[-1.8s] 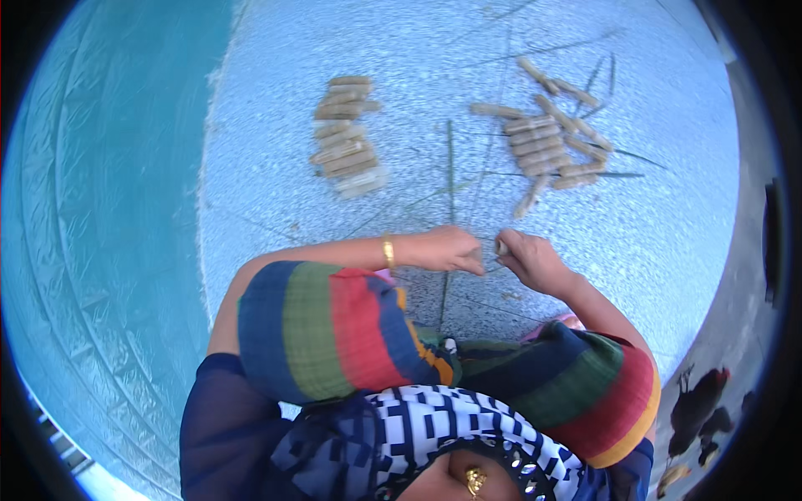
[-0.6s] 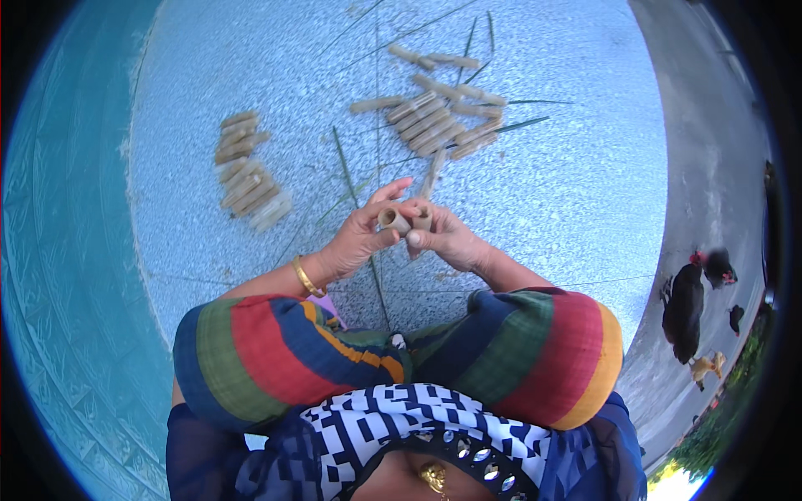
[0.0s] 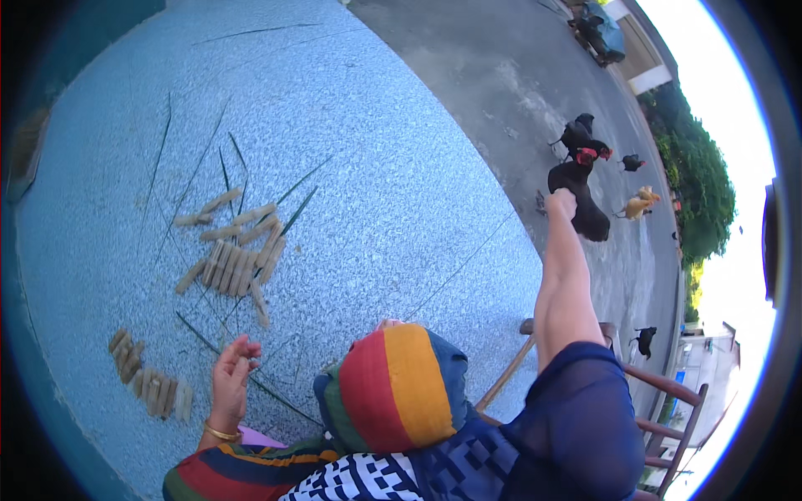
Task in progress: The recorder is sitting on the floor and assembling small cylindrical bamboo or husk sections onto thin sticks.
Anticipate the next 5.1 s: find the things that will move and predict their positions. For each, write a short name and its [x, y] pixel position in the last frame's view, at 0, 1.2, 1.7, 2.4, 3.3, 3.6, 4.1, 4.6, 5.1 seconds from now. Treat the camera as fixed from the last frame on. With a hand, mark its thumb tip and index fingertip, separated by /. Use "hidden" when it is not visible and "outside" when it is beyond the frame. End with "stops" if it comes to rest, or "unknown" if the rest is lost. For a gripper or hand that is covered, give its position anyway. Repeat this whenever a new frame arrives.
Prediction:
tan plastic tube: [555, 200] [252, 338] [263, 353] [185, 366] [130, 384] [130, 384] hidden hidden hidden
tan plastic tube: [193, 219] [193, 219] [193, 219] [193, 219] [182, 226] [212, 329] [231, 311] [421, 205] [271, 290]
left hand: [246, 354]/[246, 334] [257, 349]/[251, 335] [264, 355]/[264, 353] [193, 374]/[181, 358] [126, 370]/[113, 354] [218, 337]/[207, 317] [233, 296]/[235, 334] [318, 261]/[326, 259] [285, 281]/[292, 283]
right hand: [549, 195]/[554, 195] [276, 333]/[257, 321] [281, 348]/[268, 342] [273, 316]/[245, 293] [204, 221]/[203, 215] [223, 322]/[229, 325] [260, 312]/[264, 296] [417, 226]/[404, 212] [506, 204]/[508, 214]

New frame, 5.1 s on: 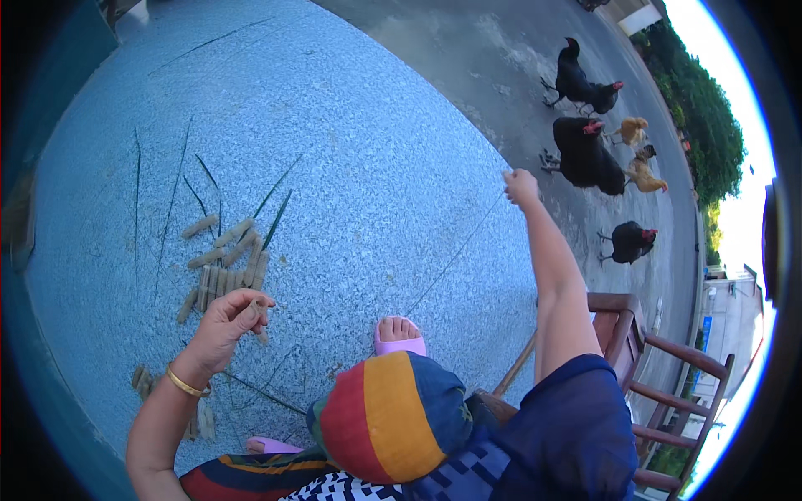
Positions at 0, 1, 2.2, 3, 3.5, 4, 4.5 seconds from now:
tan plastic tube: [258, 313] [275, 318] [159, 413] hidden hidden hidden hidden
tan plastic tube: [199, 227] [199, 227] [197, 231] [193, 327] [231, 360] [244, 341] [239, 387]
left hand: [259, 310]/[270, 308] [284, 316]/[288, 314] [170, 416]/[160, 405] [182, 365]/[168, 343] [236, 364]/[221, 355] [235, 368]/[259, 376] [234, 366]/[251, 373]
right hand: [504, 174]/[507, 184] [303, 312]/[295, 295] [219, 223]/[209, 219] [202, 334]/[196, 322] [242, 363]/[257, 362] [260, 348]/[251, 334] [508, 133]/[514, 137]

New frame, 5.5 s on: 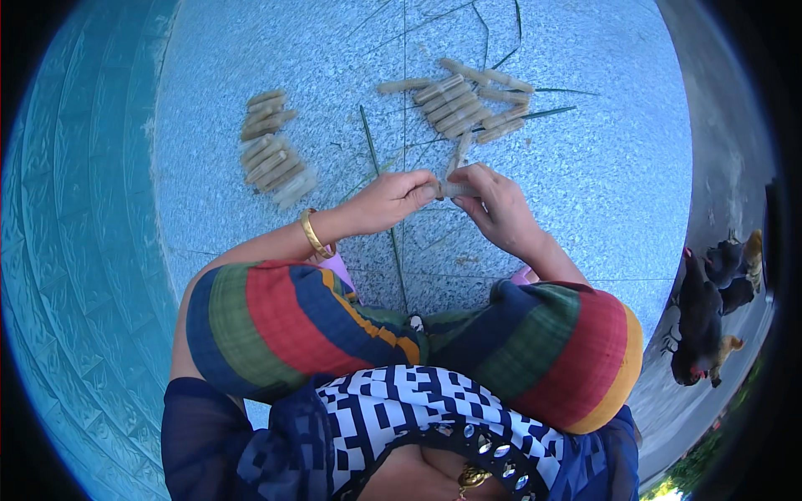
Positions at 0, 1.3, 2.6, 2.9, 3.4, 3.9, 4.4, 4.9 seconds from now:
tan plastic tube: [447, 189] [414, 209] hidden hidden hidden hidden hidden hidden
tan plastic tube: [462, 70] [462, 70] [426, 112] [433, 153] [429, 176] [560, 172] [679, 276] [470, 182]
left hand: [437, 192]/[434, 193] [409, 213]/[411, 217] [412, 115]/[426, 116] [410, 150]/[415, 139] [419, 184]/[403, 175] [421, 191]/[426, 198] [423, 186]/[420, 197] [431, 185]/[440, 178]
right hand: [461, 199]/[459, 181] [425, 223]/[419, 200] [424, 130]/[420, 121] [454, 152]/[435, 142] [436, 187]/[445, 177] [566, 177]/[566, 156] [666, 264]/[660, 271] [482, 192]/[485, 178]

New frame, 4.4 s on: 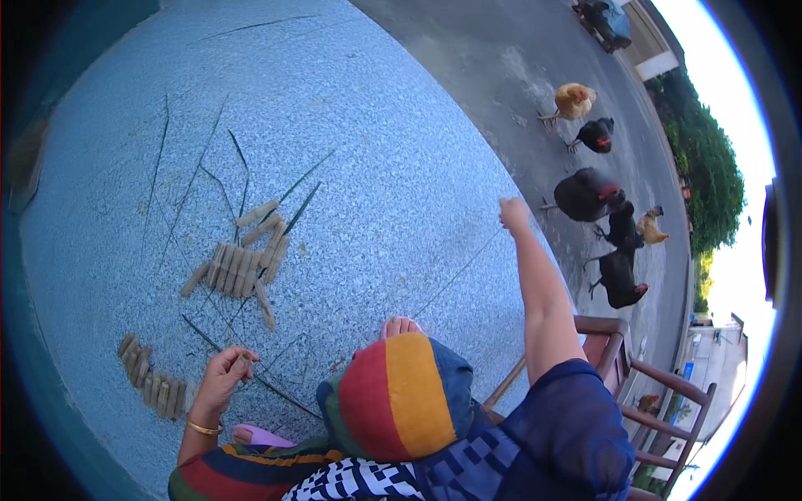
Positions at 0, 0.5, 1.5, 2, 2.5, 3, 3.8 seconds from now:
tan plastic tube: [505, 204] [274, 324] [270, 371] [137, 384] [144, 379] hidden hidden
tan plastic tube: [194, 278] [194, 278] [194, 278] [196, 279] [184, 288] [241, 344] [282, 296]
left hand: [245, 360]/[254, 365] [251, 353]/[254, 341] [270, 377]/[270, 372] [145, 394]/[134, 385] [147, 384]/[132, 373] [235, 359]/[221, 343] [231, 359]/[240, 351]
right hand: [496, 198]/[498, 206] [286, 327]/[281, 314] [281, 368]/[270, 364] [216, 273]/[209, 270] [186, 301]/[189, 297] [235, 351]/[247, 362] [277, 314]/[271, 303]

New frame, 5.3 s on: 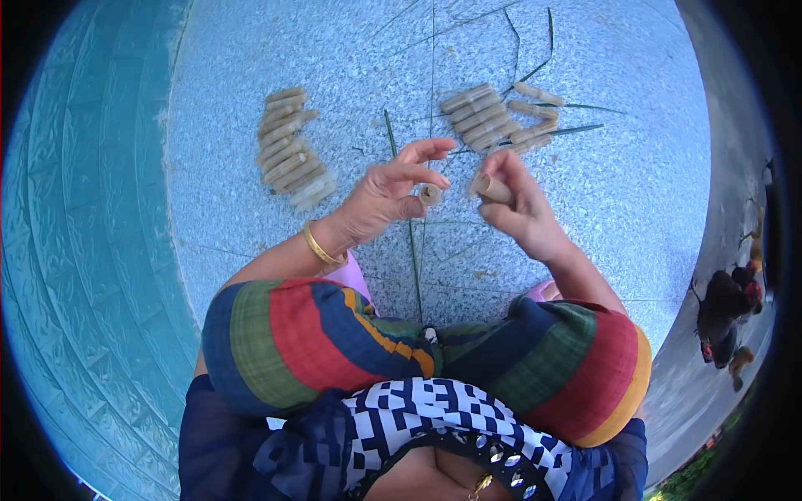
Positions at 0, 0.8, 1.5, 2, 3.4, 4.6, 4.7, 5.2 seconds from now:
tan plastic tube: [489, 188] [449, 187] [447, 208] [423, 180] hidden hidden hidden hidden
pale translucent plastic tube: [539, 94] [539, 94] [539, 94] [539, 94] [488, 164] [671, 269] [661, 253] [476, 201]
left hand: [429, 219]/[444, 186] [440, 194]/[444, 178] [440, 205]/[448, 214] [399, 178]/[407, 174] [461, 154]/[488, 133] [444, 184]/[445, 199] [443, 185]/[445, 199] [460, 210]/[464, 211]
right hand: [472, 207]/[476, 177] [474, 200]/[472, 177] [460, 218]/[462, 203] [448, 208]/[440, 172] [496, 153]/[474, 162] [664, 260]/[660, 267] [653, 243]/[648, 249] [489, 214]/[486, 195]

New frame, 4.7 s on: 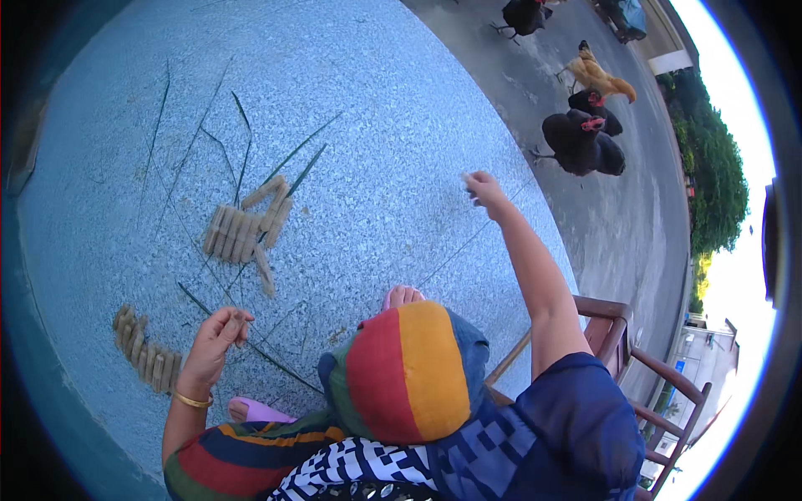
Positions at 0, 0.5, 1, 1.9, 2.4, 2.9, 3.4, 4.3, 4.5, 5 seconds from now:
pale translucent plastic tube: [467, 179] [265, 305] [268, 328] [202, 388] stops
tan plastic tube: [262, 190] [262, 190] [262, 190] [264, 193] [248, 217] [274, 328] [266, 307] [538, 165] [422, 181] [248, 308]
left hand: [235, 315]/[249, 320] [255, 323]/[266, 316] [261, 335]/[275, 339] [207, 398]/[193, 386] [200, 347]/[191, 328] [284, 335]/[269, 343] [239, 343]/[268, 340] [256, 320]/[261, 301] [247, 319]/[255, 305] [241, 317]/[239, 295]
right hand: [462, 175]/[465, 182] [277, 308]/[264, 296] [283, 332]/[264, 320] [294, 192]/[285, 190] [266, 219]/[269, 213] [293, 323]/[296, 314] [274, 323]/[270, 305] [529, 164]/[534, 167] [419, 180]/[422, 189] [252, 318]/[240, 307]

